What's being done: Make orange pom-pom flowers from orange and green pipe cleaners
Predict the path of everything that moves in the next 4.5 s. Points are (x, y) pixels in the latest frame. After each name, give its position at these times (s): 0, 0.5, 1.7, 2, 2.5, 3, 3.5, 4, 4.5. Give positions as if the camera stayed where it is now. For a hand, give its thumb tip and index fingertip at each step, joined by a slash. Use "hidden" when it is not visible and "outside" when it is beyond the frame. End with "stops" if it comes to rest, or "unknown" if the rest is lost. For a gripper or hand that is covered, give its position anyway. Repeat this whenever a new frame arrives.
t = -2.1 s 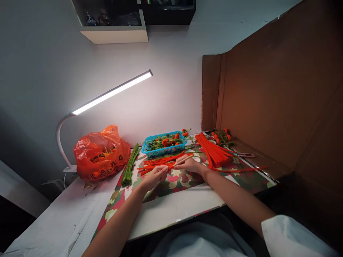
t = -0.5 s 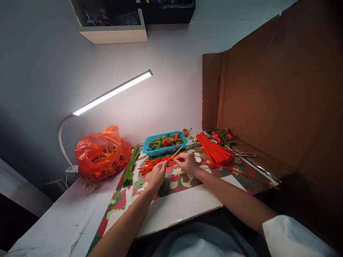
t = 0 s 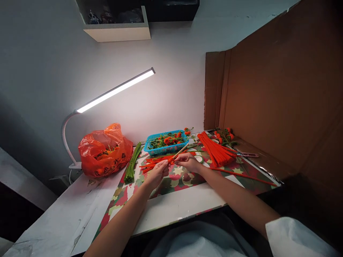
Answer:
thin wooden stick: (178, 153) (183, 166) (177, 165) (177, 160) (177, 155) (178, 153) (181, 160) (184, 174) (178, 172)
orange pipe cleaner: (171, 160) (173, 168) (173, 167) (173, 164) (171, 160) (171, 159) (173, 164) (173, 175) (173, 175)
left hand: (168, 160)/(170, 166) (170, 169)/(165, 179) (172, 169)/(168, 178) (172, 165)/(171, 173) (171, 161)/(170, 166) (169, 160)/(171, 166) (169, 165)/(168, 174) (170, 174)/(166, 185) (172, 176)/(168, 185)
right hand: (172, 162)/(173, 164) (175, 170)/(176, 170) (174, 166)/(176, 168) (176, 161)/(177, 163) (176, 160)/(174, 162) (173, 160)/(173, 162) (176, 163)/(177, 167) (174, 174)/(176, 173) (174, 173)/(178, 173)

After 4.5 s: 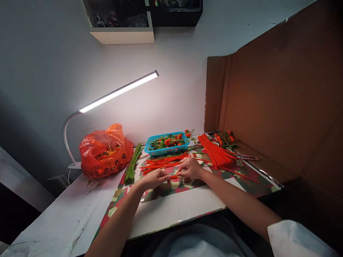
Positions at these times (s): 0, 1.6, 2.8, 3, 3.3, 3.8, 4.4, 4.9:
thin wooden stick: (178, 173) (179, 155) (186, 173) (181, 175) (179, 172) (178, 169) (179, 172) (179, 172)
orange pipe cleaner: (174, 176) (173, 161) (176, 175) (176, 176) (177, 172) (176, 170) (177, 173) (176, 173)
left hand: (173, 178)/(169, 186) (171, 162)/(173, 164) (173, 174)/(167, 183) (175, 176)/(166, 183) (175, 173)/(166, 180) (174, 170)/(168, 178) (175, 173)/(168, 181) (175, 175)/(168, 181)
right hand: (175, 175)/(179, 175) (177, 160)/(179, 165) (179, 175)/(181, 175) (180, 175)/(181, 175) (180, 170)/(180, 170) (178, 164)/(180, 168) (179, 169)/(179, 170) (179, 170)/(180, 170)

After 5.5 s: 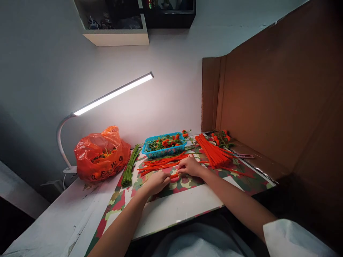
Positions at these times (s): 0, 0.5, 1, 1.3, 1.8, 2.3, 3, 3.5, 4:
thin wooden stick: (177, 175) (177, 174) (178, 173) (177, 173) (177, 171) (176, 170) (175, 166) (176, 159) (179, 173)
orange pipe cleaner: (175, 176) (175, 175) (176, 173) (176, 173) (175, 171) (175, 171) (173, 168) (172, 165) (173, 173)
left hand: (169, 178)/(167, 185) (171, 183)/(170, 179) (169, 179)/(172, 179) (167, 179)/(173, 177) (165, 177)/(173, 174) (167, 177)/(172, 178) (172, 170)/(172, 176) (170, 166)/(170, 174) (169, 170)/(165, 180)
right hand: (177, 173)/(178, 172) (177, 171)/(178, 172) (178, 170)/(179, 170) (178, 170)/(179, 170) (178, 169)/(178, 169) (177, 166)/(179, 168) (174, 165)/(176, 167) (173, 166)/(173, 169) (172, 173)/(174, 174)

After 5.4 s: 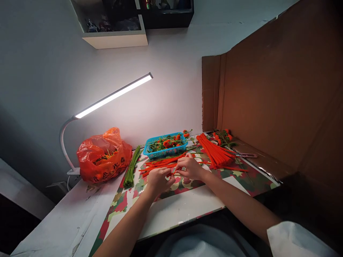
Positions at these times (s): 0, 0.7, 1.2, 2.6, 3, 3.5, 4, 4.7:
thin wooden stick: (175, 170) (173, 168) (175, 161) (177, 173) (176, 168) (175, 159) (179, 169) (176, 169)
left hand: (170, 176)/(169, 179) (172, 169)/(170, 178) (172, 169)/(172, 169) (174, 176)/(169, 183) (174, 171)/(170, 180) (171, 166)/(170, 168) (172, 171)/(166, 179) (175, 171)/(169, 177)
right hand: (175, 172)/(177, 173) (174, 167)/(175, 171) (173, 168)/(173, 171) (178, 172)/(181, 172) (177, 168)/(180, 171) (173, 168)/(170, 168) (173, 171)/(176, 173) (177, 168)/(178, 171)

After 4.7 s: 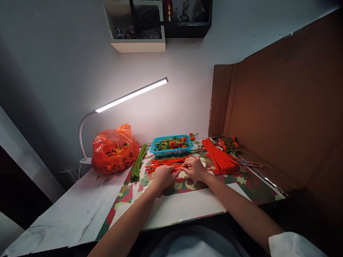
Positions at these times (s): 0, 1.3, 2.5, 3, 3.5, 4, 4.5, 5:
thin wooden stick: (180, 169) (183, 163) (181, 160) (182, 162) (184, 169) (181, 175) (178, 167) (177, 158)
orange pipe cleaner: (178, 170) (178, 165) (178, 166) (179, 166) (180, 171) (178, 175) (176, 168) (174, 163)
left hand: (180, 170)/(173, 176) (177, 165)/(172, 174) (175, 162)/(171, 176) (179, 166)/(172, 177) (180, 174)/(168, 179) (178, 176)/(167, 180) (177, 169)/(169, 176) (175, 162)/(166, 172)

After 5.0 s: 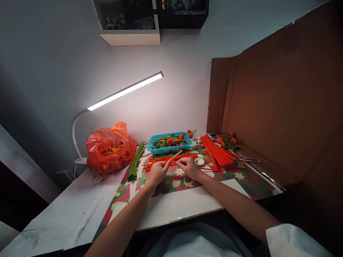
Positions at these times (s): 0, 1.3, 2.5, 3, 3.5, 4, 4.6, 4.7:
thin wooden stick: (175, 156) (177, 163) (181, 172) (178, 166) (178, 159) (177, 161) (179, 171) (179, 169)
orange pipe cleaner: (171, 161) (176, 164) (176, 172) (176, 167) (175, 162) (174, 164) (177, 171) (177, 170)
left hand: (172, 160)/(164, 170) (176, 165)/(168, 175) (175, 173)/(162, 177) (176, 167)/(167, 176) (174, 162)/(164, 173) (172, 164)/(161, 172) (175, 171)/(165, 178) (175, 170)/(165, 178)
right hand: (175, 162)/(175, 167) (178, 164)/(182, 169) (177, 170)/(187, 173) (180, 162)/(185, 166) (178, 164)/(182, 169) (178, 164)/(181, 170) (179, 166)/(188, 169) (179, 165)/(188, 168)

